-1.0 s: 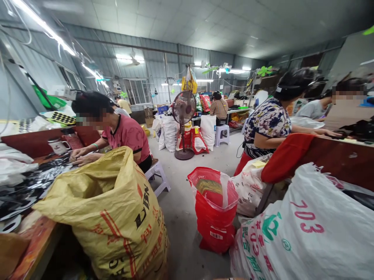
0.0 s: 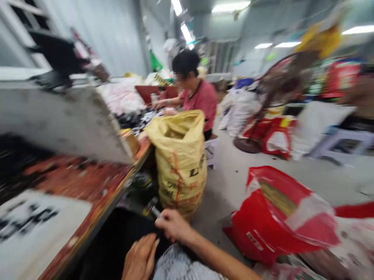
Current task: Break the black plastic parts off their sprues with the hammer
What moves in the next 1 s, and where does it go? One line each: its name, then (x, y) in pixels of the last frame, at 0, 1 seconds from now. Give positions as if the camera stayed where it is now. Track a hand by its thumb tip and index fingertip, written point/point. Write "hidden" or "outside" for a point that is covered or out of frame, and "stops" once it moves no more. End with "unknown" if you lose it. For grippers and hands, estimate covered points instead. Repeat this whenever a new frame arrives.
right hand: (153, 220)/(153, 217) (139, 257)/(138, 260)

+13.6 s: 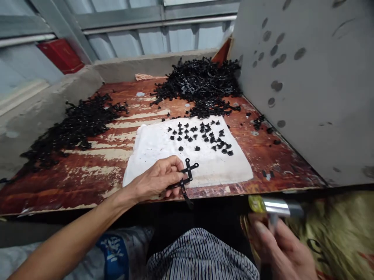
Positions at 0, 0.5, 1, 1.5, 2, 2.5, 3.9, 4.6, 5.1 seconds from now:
small hammer with yellow and black tips: hidden (210, 174) (235, 189) (234, 187) (232, 187) (232, 188) (224, 190) (230, 187) (210, 156)
black branched plastic sprue piece: (186, 177) (197, 195) (169, 162) (169, 161) (170, 160) (170, 160) (171, 160) (171, 159) (167, 158)
left hand: (189, 175)/(181, 174) (203, 200)/(201, 198) (176, 150)/(172, 157) (176, 150)/(173, 157) (176, 150)/(173, 158) (175, 150)/(172, 158) (176, 150)/(173, 158) (177, 150)/(174, 161) (175, 150)/(171, 157)

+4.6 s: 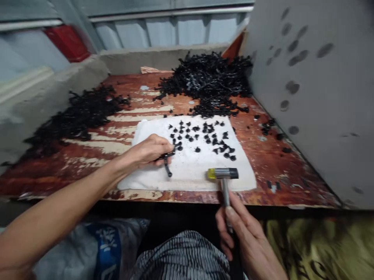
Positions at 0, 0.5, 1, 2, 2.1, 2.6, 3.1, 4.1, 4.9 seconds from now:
small hammer with yellow and black tips: (226, 193) (207, 159) (190, 144) (184, 145) (192, 144) (186, 138) (191, 134) (219, 169) (221, 172)
black branched plastic sprue piece: (166, 157) (162, 157) (164, 157) (164, 158) (163, 158) (174, 165) (173, 160) (179, 157) (183, 161)
left hand: (173, 148)/(168, 159) (171, 148)/(166, 155) (170, 150)/(167, 156) (171, 152)/(167, 158) (170, 152)/(166, 157) (179, 159)/(172, 170) (178, 154)/(174, 158) (179, 155)/(174, 155) (183, 158)/(178, 158)
right hand: (223, 204)/(217, 184) (215, 175)/(205, 151) (203, 156)/(188, 135) (205, 158)/(185, 133) (205, 160)/(186, 138) (182, 147)/(189, 150) (184, 145)/(190, 148) (226, 182)/(216, 170) (226, 184)/(216, 171)

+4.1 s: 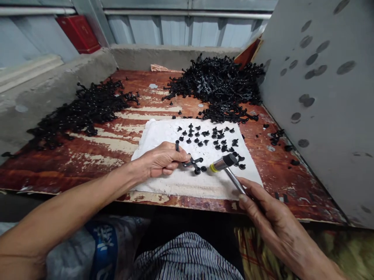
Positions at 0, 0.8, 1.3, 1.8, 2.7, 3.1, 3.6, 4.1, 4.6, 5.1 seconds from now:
small hammer with yellow and black tips: (234, 179) (235, 182) (235, 182) (236, 178) (236, 171) (230, 170) (229, 171) (229, 171) (211, 136) (203, 136)
black branched plastic sprue piece: (192, 162) (195, 166) (196, 166) (196, 167) (186, 161) (182, 154) (182, 153) (182, 153) (180, 153) (179, 152)
left hand: (192, 160)/(188, 159) (195, 164)/(191, 163) (195, 164)/(192, 163) (195, 164)/(192, 162) (188, 150)/(183, 154) (182, 143)/(182, 150) (184, 143)/(181, 149) (184, 144)/(179, 150) (184, 143)/(177, 149) (182, 144)/(175, 148)

